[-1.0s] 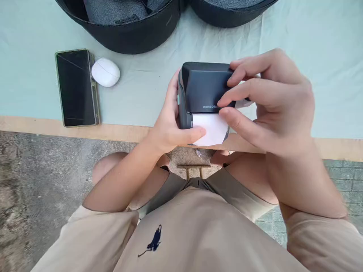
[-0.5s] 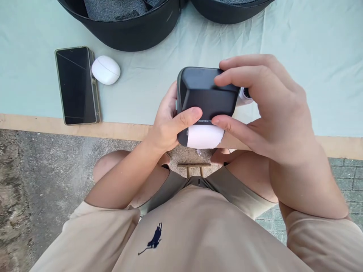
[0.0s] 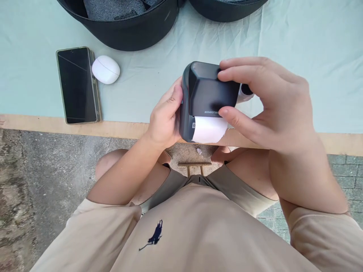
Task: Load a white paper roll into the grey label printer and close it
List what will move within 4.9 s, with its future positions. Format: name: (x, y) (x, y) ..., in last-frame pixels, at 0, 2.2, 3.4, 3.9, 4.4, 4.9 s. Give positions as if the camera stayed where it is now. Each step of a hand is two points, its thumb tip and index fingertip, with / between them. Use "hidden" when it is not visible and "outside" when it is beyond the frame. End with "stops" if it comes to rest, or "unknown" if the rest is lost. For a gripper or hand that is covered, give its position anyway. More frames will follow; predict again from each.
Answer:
white paper roll with narrow core: (209, 128) (301, 69) (275, 69) stops
thin white paper roll with wide black core: (246, 91) (246, 91) (242, 92) (271, 105) (265, 83) (216, 94)
left hand: (180, 80)/(204, 80) (185, 76)/(205, 70) (179, 80)/(199, 83) (180, 79)/(203, 70) (190, 83)/(206, 76) (200, 92)/(202, 75)
right hand: (222, 114)/(216, 80) (270, 82)/(294, 63) (236, 108)/(241, 89) (283, 110)/(270, 80) unknown

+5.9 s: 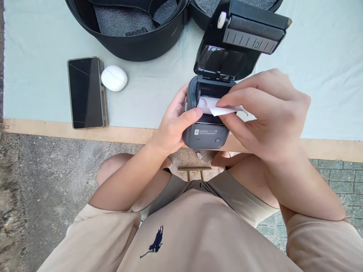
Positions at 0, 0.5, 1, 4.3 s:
grey label printer: (209, 111) (207, 109) (215, 108) (218, 97)
thin white paper roll with wide black core: (214, 107) (209, 111) (214, 118) (218, 128)
left hand: (204, 105)/(205, 88) (209, 117)/(195, 77) (212, 123)/(206, 84) (181, 70)/(228, 74)
right hand: (222, 110)/(221, 108) (221, 119)/(224, 104) (271, 76)/(260, 42) unknown

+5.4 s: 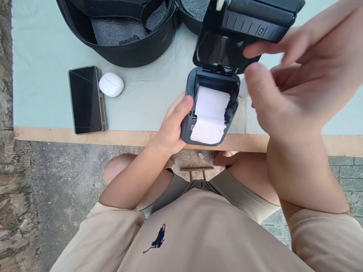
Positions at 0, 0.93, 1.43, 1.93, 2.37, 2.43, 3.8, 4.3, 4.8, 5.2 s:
white paper roll with narrow core: (244, 86) (244, 86) (244, 86) (244, 86) (259, 83) (261, 82) (205, 98) (203, 102) (214, 108) (211, 118)
thin white paper roll with wide black core: (211, 108) (275, 76) (304, 62) (299, 66) stops
left hand: (190, 93)/(211, 91) (179, 92)/(209, 92) (169, 89)/(205, 90) (170, 90)/(205, 89) (173, 90)/(206, 90) (171, 90)/(206, 89) (185, 90)/(204, 92) (198, 108)/(197, 91) (203, 121)/(202, 94) (204, 126)/(198, 93)

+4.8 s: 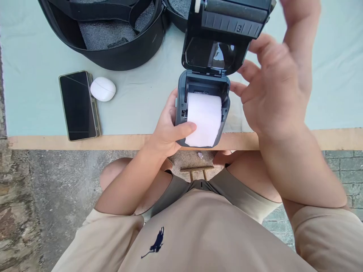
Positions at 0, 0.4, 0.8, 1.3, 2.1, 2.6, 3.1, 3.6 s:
white paper roll with narrow core: (204, 110) (203, 121) (202, 135) (201, 138) (198, 135) (202, 107) (206, 111) (277, 70)
left hand: (196, 123)/(195, 95) (197, 128)/(191, 94) (188, 114)/(190, 85) (189, 107)/(199, 92) (167, 93)/(198, 91) (172, 96)/(197, 98) (184, 99)/(199, 95) (164, 93)/(198, 92)
right hand: (259, 55)/outside (218, 113)/(216, 94) (210, 120)/(211, 78) (210, 125)/(209, 84) (210, 131)/(210, 75) (275, 23)/(300, 11) (211, 110)/(204, 95) (279, 61)/(258, 64)

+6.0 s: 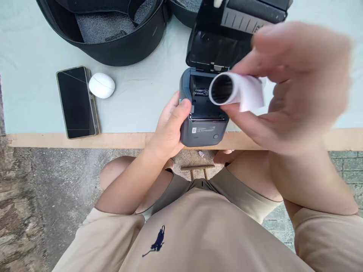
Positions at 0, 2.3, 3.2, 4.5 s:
thin white paper roll with wide black core: (235, 90) (208, 113) (203, 139) (204, 134)
left hand: (188, 93)/(206, 92) (202, 134)/(189, 82) (193, 107)/(197, 83) (170, 86)/(203, 93)

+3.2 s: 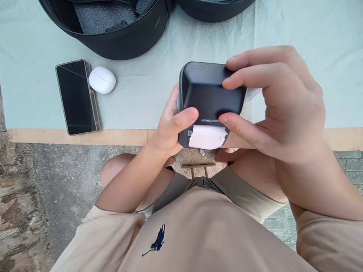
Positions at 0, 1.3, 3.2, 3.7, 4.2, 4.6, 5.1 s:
white paper roll with narrow core: (252, 92) (252, 92) (252, 92) (252, 92) (252, 92) (263, 80) hidden
thin white paper roll with wide black core: (208, 136) (208, 131) hidden (318, 42) (299, 60) hidden hidden
left hand: (198, 102)/(201, 77) (174, 79)/(208, 88) (183, 86)/(213, 85) (178, 87)/(212, 86) (182, 85)/(213, 88) (183, 87)/(213, 86) (183, 85)/(211, 90)
right hand: (223, 118)/(224, 84) (228, 113)/(218, 79) unknown

